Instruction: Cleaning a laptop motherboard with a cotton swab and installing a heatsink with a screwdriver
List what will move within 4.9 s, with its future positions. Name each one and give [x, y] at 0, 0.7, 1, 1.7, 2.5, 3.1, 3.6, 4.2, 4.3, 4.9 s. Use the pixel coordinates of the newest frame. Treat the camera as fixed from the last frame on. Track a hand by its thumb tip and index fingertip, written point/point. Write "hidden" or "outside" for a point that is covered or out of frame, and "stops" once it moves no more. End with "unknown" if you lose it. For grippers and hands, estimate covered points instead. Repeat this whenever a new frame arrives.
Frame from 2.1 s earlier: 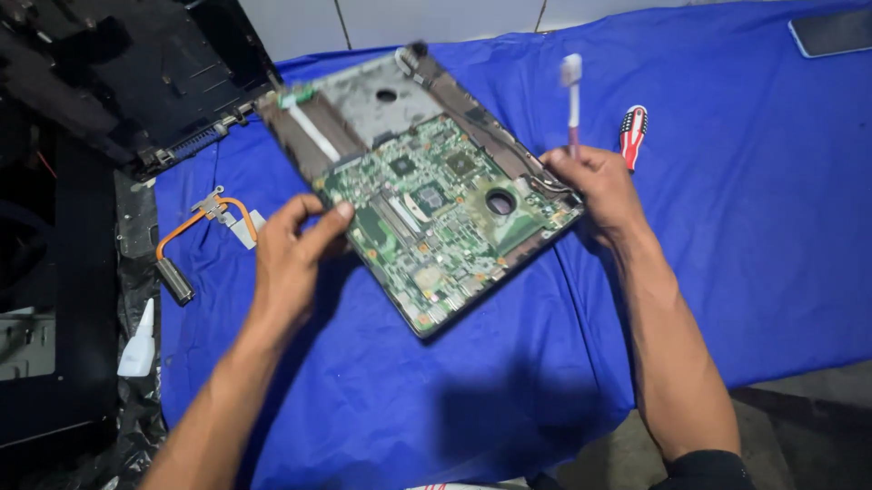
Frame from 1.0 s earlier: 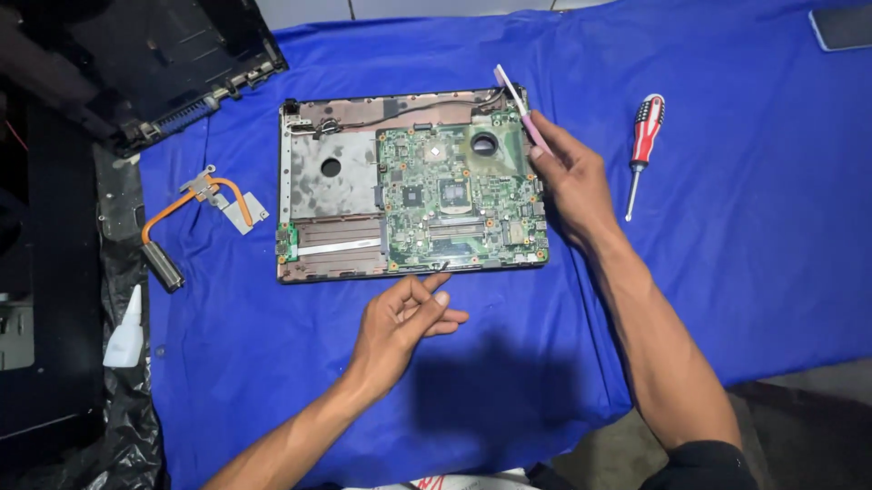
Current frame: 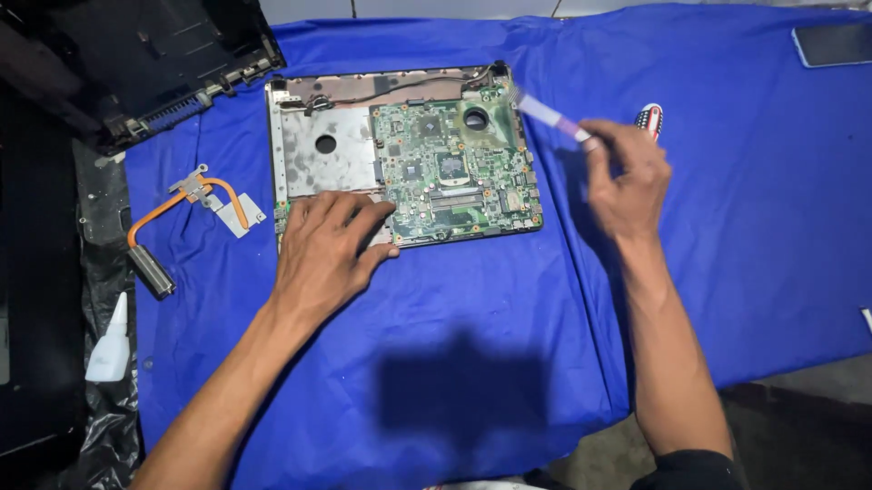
pink and white toothbrush: [570, 127] [538, 167] [548, 176] [552, 203] [475, 216] [414, 254] [416, 267] [424, 222] [418, 214] [419, 217]
right hand: [590, 139]/[580, 128] [552, 166]/[551, 161] [562, 168]/[566, 172] [559, 171]/[577, 183] [476, 190]/[504, 192] [433, 289]/[417, 255] [425, 299]/[403, 259] [434, 256]/[411, 228] [412, 253]/[404, 217] [438, 272]/[417, 221]

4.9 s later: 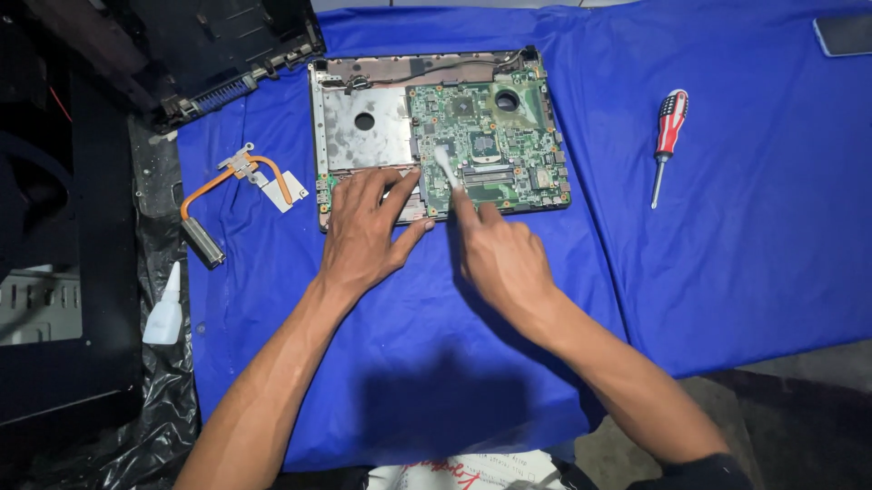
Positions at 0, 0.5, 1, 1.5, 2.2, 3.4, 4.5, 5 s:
pink and white toothbrush: [458, 189] [515, 142] [526, 128] [562, 129] [569, 132] [559, 139] [577, 147] [575, 142]
right hand: [477, 241]/[456, 194] [538, 158]/[518, 146] [541, 130]/[533, 128] [576, 130]/[581, 128] [598, 109]/[610, 128] [569, 126]/[589, 137] [610, 115]/[625, 139] [609, 111]/[625, 138]

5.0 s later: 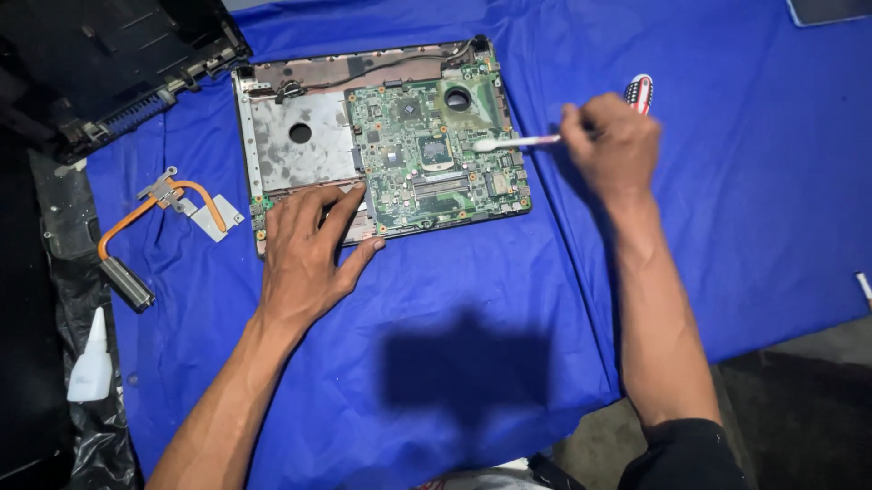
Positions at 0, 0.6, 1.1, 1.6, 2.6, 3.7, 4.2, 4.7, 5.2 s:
pink and white toothbrush: [537, 140] [551, 143] [515, 145] [568, 136] [568, 131] [501, 157] [465, 165] [448, 150] [377, 218]
right hand: [570, 106]/[589, 134] [585, 104]/[606, 133] [535, 113]/[562, 138] [596, 97]/[623, 128] [607, 95]/[629, 131] [523, 118]/[547, 145] [474, 155]/[500, 150] [464, 151]/[469, 144] [375, 265]/[372, 248]

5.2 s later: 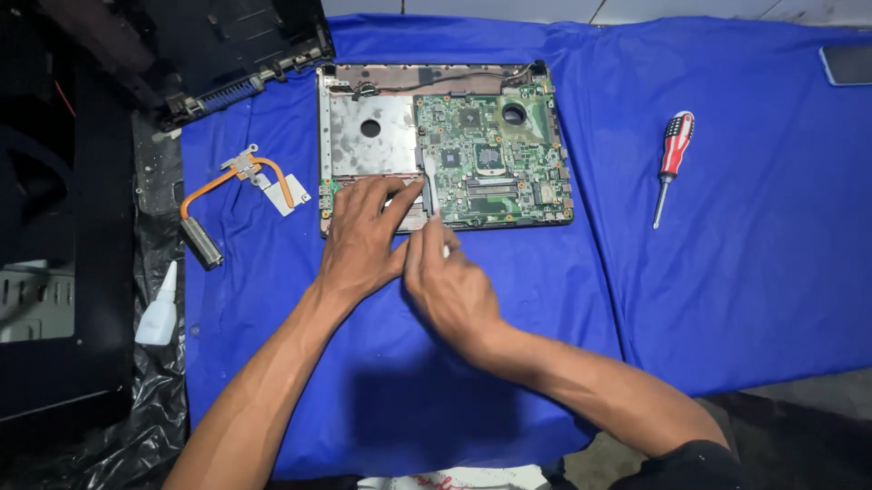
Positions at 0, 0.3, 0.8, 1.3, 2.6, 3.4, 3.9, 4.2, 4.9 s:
pink and white toothbrush: [436, 207] [450, 216] [455, 144] [458, 140] [500, 111] [520, 133] [550, 109] [586, 99] [587, 102]
right hand: [429, 249]/[427, 233] [451, 256]/[446, 241] [453, 175]/[455, 164] [467, 178]/[458, 151] [537, 152]/[511, 113] [550, 153]/[529, 139] [575, 130]/[560, 115] [612, 127]/[596, 107] [610, 123]/[599, 108]

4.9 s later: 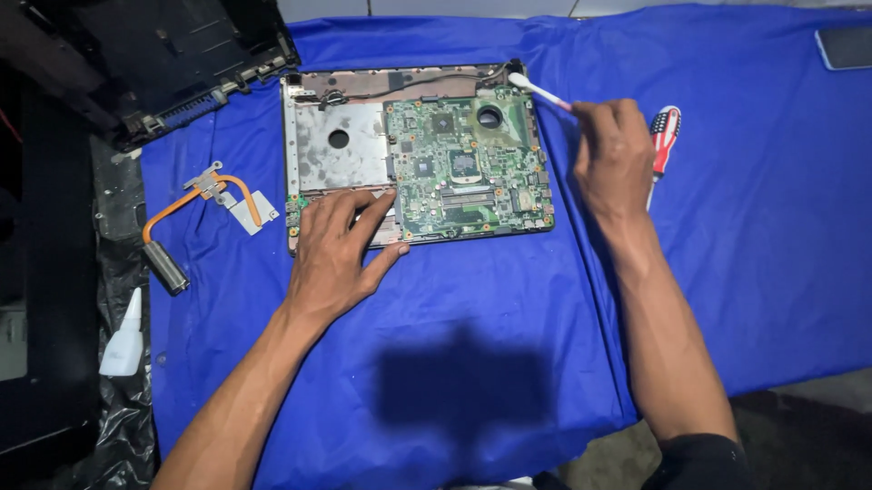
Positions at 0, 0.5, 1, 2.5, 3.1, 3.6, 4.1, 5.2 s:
pink and white toothbrush: [563, 105] [569, 135] [589, 136] [417, 195] [324, 249] [328, 292] [382, 223] [386, 207]
left hand: [404, 248]/[393, 197] [404, 245]/[393, 197] [405, 244]/[391, 194] [302, 202]/[314, 173] [283, 199]/[290, 183] [283, 199]/[289, 181] stops
right hand: [588, 126]/[575, 111] [594, 121]/[604, 133] [613, 116]/[631, 138] [437, 197]/[433, 187] [341, 299]/[329, 256] [354, 344]/[338, 296] [426, 221]/[395, 217] [411, 200]/[413, 193]

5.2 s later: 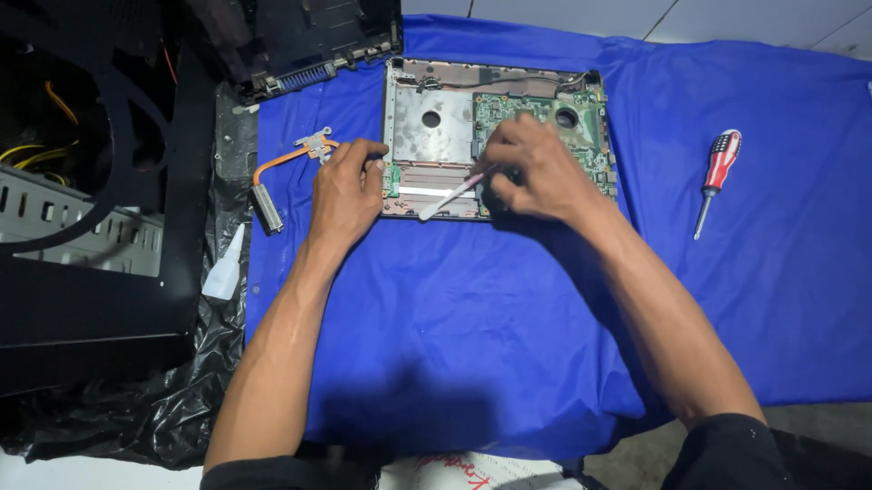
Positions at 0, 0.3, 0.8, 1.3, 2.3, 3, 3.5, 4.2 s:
pink and white toothbrush: [469, 184] [516, 183] [510, 173] [475, 174] [516, 159] stops
left hand: [376, 164]/[385, 151] [376, 162]/[386, 151] [377, 163]/[386, 151] [377, 163]/[387, 151] [433, 195]/[472, 187] [439, 196]/[476, 195] [435, 195]/[474, 186] [401, 177]/[417, 179]
right hand: [493, 180]/[495, 175] [531, 177]/[539, 174] [528, 170]/[533, 169] [497, 177]/[489, 172] [541, 163]/[529, 153] stops

